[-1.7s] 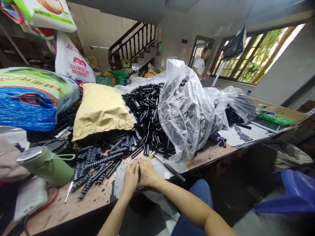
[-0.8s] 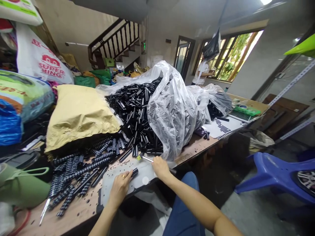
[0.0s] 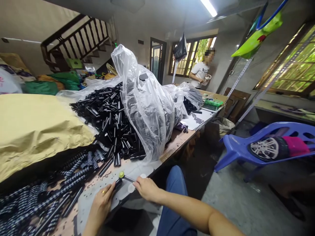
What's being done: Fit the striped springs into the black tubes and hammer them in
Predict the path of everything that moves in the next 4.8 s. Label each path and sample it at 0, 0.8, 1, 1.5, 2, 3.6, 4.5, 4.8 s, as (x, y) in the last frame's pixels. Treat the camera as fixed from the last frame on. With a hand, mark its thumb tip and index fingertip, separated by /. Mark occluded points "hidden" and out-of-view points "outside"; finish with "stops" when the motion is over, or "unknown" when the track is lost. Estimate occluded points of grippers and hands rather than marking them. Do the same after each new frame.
small hammer with yellow-green head: (134, 182) (131, 174) (132, 187) (117, 182) (132, 166) (128, 172) (132, 169) (126, 175)
black tube: (117, 184) (117, 184) (115, 189) (106, 191) hidden hidden hidden hidden
black tube: hidden hidden hidden hidden hidden (93, 185) (114, 181) (114, 181)
left hand: (111, 192)/(116, 181) (109, 194)/(115, 183) (110, 193)/(115, 182) (127, 188)/(118, 176) (109, 183)/(109, 181) unknown
right hand: (134, 183)/(137, 185) (132, 179)/(134, 180) (132, 185)/(137, 186) (113, 191)/(117, 192) (131, 169)/(136, 170) (96, 211)/(87, 171) (133, 170)/(136, 168) (129, 177)/(133, 180)

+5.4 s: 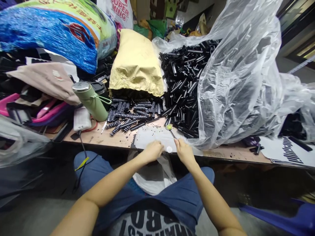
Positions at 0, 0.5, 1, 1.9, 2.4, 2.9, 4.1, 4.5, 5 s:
small hammer with yellow-green head: (175, 138) (175, 139) (181, 142) (181, 142) (181, 142) (181, 142) (165, 138) (173, 139) (181, 139)
striped spring: hidden hidden hidden (149, 129) (153, 137) (154, 140) hidden hidden hidden
black tube: hidden hidden (159, 115) (158, 134) (156, 134) (156, 137) (160, 137) hidden hidden
left hand: (162, 142)/(162, 142) (146, 113)/(147, 110) (138, 111)/(138, 111) (151, 120)/(153, 121) (157, 123)/(158, 127) (158, 129)/(160, 130) (159, 144)/(162, 140) (145, 122)/(144, 123) (152, 114)/(152, 116)
right hand: (174, 140)/(175, 144) (173, 125)/(174, 126) (161, 118)/(160, 119) (155, 143)/(157, 125) (152, 149)/(156, 123) (152, 146)/(157, 126) (166, 143)/(166, 148) (172, 137)/(174, 137) (160, 120)/(161, 117)

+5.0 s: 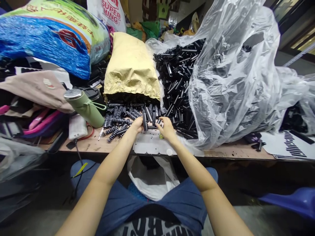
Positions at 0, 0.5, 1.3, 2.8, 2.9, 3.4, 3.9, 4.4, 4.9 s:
small hammer with yellow-green head: (180, 142) (187, 142) (187, 142) (187, 142) (187, 142) (188, 143) (178, 138) (181, 145) (175, 146)
black tube: (145, 122) (162, 126) (172, 142) (161, 138) (161, 138) (163, 140) (162, 144) (162, 143) (166, 147)
striped spring: hidden hidden (142, 115) (157, 141) (156, 141) hidden hidden hidden hidden
left hand: (149, 118)/(149, 119) (158, 123)/(163, 121) (142, 118)/(143, 115) (162, 128)/(163, 130) (162, 129)/(163, 131) (156, 144)/(164, 139) (155, 145)/(163, 142) (154, 145)/(161, 140) (159, 150)/(166, 145)
right hand: (157, 124)/(158, 120) (165, 125)/(158, 119) (165, 154)/(170, 133) (155, 151)/(161, 127) (155, 151)/(161, 127) (171, 142)/(171, 133) (177, 138)/(178, 139) (178, 146)/(177, 150) (173, 146)/(172, 151)

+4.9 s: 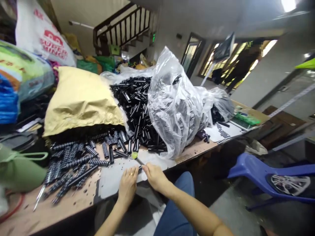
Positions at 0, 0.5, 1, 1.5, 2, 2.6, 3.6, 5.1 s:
small hammer with yellow-green head: (143, 165) (144, 170) (142, 174) (134, 182) (134, 176) (133, 169) (152, 164) (152, 164)
black tube: (138, 170) (134, 171) hidden hidden hidden (126, 174) hidden hidden
black tube: hidden hidden hidden hidden hidden hidden (120, 154) (137, 161)
left hand: (132, 176)/(138, 167) (131, 177)/(139, 169) (134, 177)/(140, 169) (137, 178)/(143, 166) (137, 179)/(142, 165) (141, 180)/(138, 164) (113, 168)/(114, 165) (101, 135)/(105, 136)
right hand: (143, 165)/(144, 171) (143, 171)/(145, 175) (139, 177)/(141, 179) (131, 184)/(132, 181) unknown

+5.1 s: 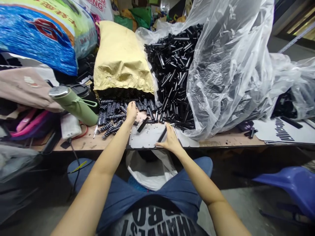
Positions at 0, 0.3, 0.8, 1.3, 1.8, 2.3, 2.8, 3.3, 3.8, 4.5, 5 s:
small hammer with yellow-green head: (176, 141) (176, 141) (176, 141) (176, 141) (177, 141) (175, 145) (166, 142) (184, 137) stops
black tube: (162, 134) (159, 138) (154, 135) (155, 138) (159, 138) (159, 138) hidden hidden hidden hidden hidden
striped spring: hidden (144, 121) (151, 138) (152, 140) hidden hidden hidden hidden hidden hidden hidden
black tube: hidden hidden hidden hidden hidden hidden hidden (156, 127) (161, 141) (156, 131) (153, 132)
striped spring: hidden hidden hidden hidden hidden hidden hidden hidden hidden (147, 127) (149, 135)
left hand: (135, 102)/(138, 104) (145, 111)/(148, 109) (156, 123)/(158, 124) (158, 127)/(159, 131) (157, 142)/(161, 137) (158, 143)/(161, 136) (159, 144)/(161, 140) (154, 130)/(153, 135) (148, 104)/(145, 98) (149, 117)/(153, 114) (153, 122)/(155, 123)
right hand: (155, 148)/(165, 125) (152, 153)/(161, 125) (148, 148)/(156, 121) (149, 150)/(156, 127) (171, 145)/(175, 139) (176, 151)/(177, 153) (168, 149)/(169, 150) (158, 141)/(164, 124) (157, 150)/(162, 130) (152, 144)/(158, 117) (150, 147)/(154, 120)

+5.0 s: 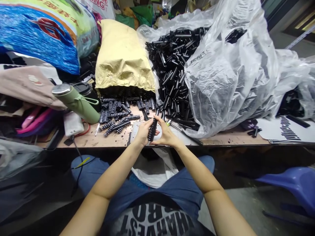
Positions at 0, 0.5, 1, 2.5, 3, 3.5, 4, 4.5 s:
small hammer with yellow-green head: (185, 134) (185, 134) (181, 132) hidden hidden (180, 140) stops
black tube: (154, 128) (155, 132) (158, 134) hidden hidden hidden hidden hidden
black tube: hidden hidden hidden (144, 113) (150, 121) (167, 134) (153, 132) (158, 133)
striped spring: hidden hidden hidden hidden (143, 121) (144, 130) (149, 135) hidden
left hand: (154, 118)/(156, 119) (157, 126)/(158, 125) (154, 137)/(158, 132) (139, 112)/(139, 109) (153, 121)/(148, 123) (147, 118)/(152, 119) (154, 119)/(156, 124) (156, 136)/(158, 128)
right hand: (151, 143)/(155, 116) (150, 144)/(156, 122) (175, 129)/(176, 129) (148, 119)/(144, 119) (148, 127)/(151, 109) (162, 147)/(165, 125) (149, 146)/(152, 120) (156, 141)/(160, 126)

